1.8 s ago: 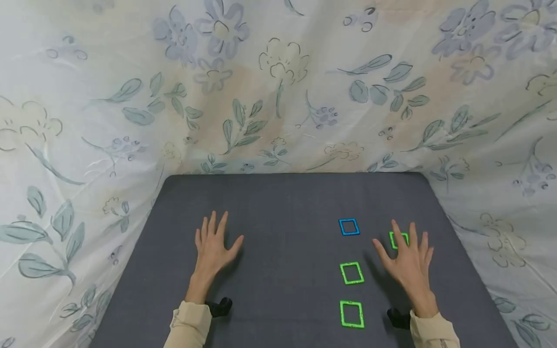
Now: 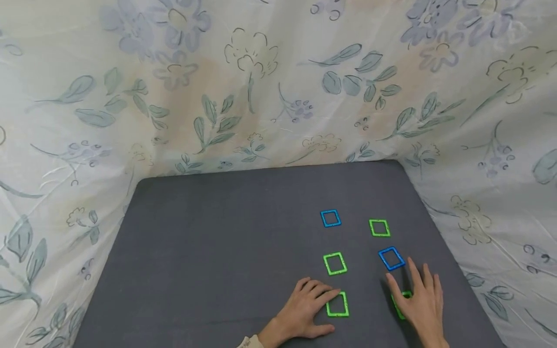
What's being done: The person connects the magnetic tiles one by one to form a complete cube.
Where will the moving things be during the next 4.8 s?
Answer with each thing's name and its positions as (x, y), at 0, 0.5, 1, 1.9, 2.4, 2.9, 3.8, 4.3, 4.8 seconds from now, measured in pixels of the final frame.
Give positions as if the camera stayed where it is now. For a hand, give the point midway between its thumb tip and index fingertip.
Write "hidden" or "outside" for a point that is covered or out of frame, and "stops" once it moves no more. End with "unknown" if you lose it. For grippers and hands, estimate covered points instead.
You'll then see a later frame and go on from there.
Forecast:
green square magnetic tile: (337, 304) (328, 300) (271, 256) (264, 250) stops
green square magnetic tile: (404, 304) (404, 304) (404, 304) (404, 304) (404, 304) (405, 306) (402, 298) (355, 265) (313, 249)
left hand: (341, 310) (330, 302) (271, 257) (263, 249) stops
right hand: (404, 269) (407, 275) (409, 279) (417, 299) (412, 304) (402, 306) (399, 298) (355, 265) (313, 249)

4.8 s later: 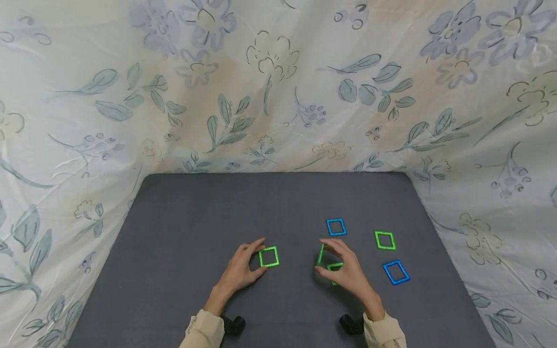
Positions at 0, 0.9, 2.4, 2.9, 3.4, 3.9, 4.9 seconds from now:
green square magnetic tile: (269, 257) (269, 259) (268, 261) (269, 261) (268, 264) (268, 267) (264, 272)
green square magnetic tile: (320, 256) (280, 254) (278, 256) (278, 257) (276, 260) (275, 261) (269, 258)
left hand: (267, 255) (267, 256) (267, 258) (270, 259) (279, 256) (278, 259) (263, 267)
right hand: (319, 256) (280, 255) (277, 258) (277, 259) (276, 262) (276, 263) (335, 227)

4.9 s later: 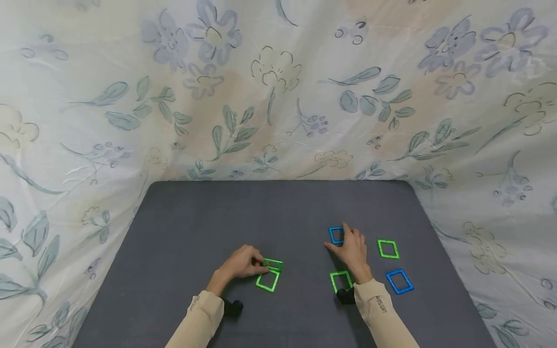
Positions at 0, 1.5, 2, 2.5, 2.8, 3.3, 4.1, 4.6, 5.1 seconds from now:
green square magnetic tile: (272, 265) (272, 266) (271, 267) (272, 269) (272, 269) (271, 270) (267, 274) (260, 277) (263, 280)
blue square magnetic tile: (338, 235) (285, 272) (282, 276) (281, 278) (282, 279) (282, 280) (281, 281) (276, 275) (272, 269)
left hand: (266, 274) (266, 280) (267, 279) (269, 278) (270, 277) (277, 274) (283, 272) (273, 268) (267, 267)
right hand: (338, 234) (285, 273) (281, 275) (280, 279) (279, 280) (278, 283) (278, 284) (280, 280) (313, 263)

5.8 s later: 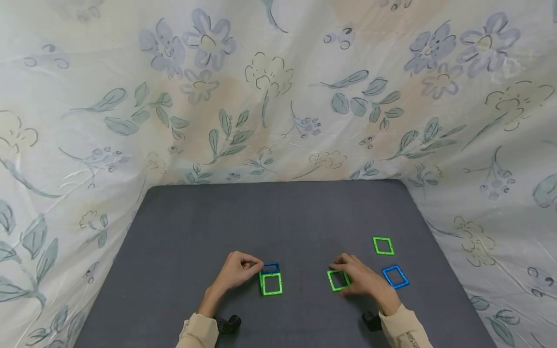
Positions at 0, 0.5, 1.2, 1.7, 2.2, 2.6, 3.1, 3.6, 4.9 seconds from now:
green square magnetic tile: (339, 279) (338, 280) (339, 280) (334, 279) (324, 267) (312, 269) (297, 273) (290, 278) (280, 281)
right hand: (336, 284) (336, 286) (336, 286) (332, 280) (322, 268) (311, 270) (296, 276) (289, 279) (280, 283)

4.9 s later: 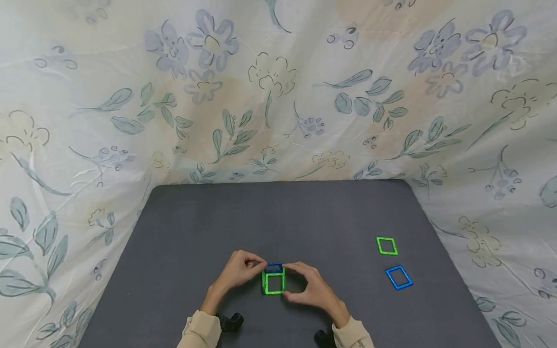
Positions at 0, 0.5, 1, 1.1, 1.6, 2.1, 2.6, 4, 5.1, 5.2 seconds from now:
green square magnetic tile: (264, 279) (264, 279) (264, 279) (264, 279) (265, 280) (267, 283) (269, 286) (278, 289) stops
left hand: (269, 267) (269, 267) (270, 268) (270, 268) (270, 268) (268, 271) (273, 272) stops
right hand: (284, 280) (285, 277) (282, 278) (282, 278) (282, 276) (284, 277) (284, 277) (325, 264) (393, 286) (394, 288)

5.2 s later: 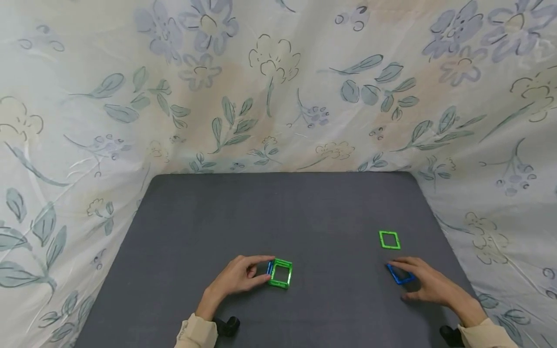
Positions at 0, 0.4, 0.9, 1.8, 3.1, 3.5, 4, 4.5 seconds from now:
blue square magnetic tile: (399, 273) (402, 275) (404, 279) (378, 269) (301, 275) (292, 275) stops
right hand: (397, 285) (399, 282) (404, 284) (378, 271) (302, 276) (293, 276) stops

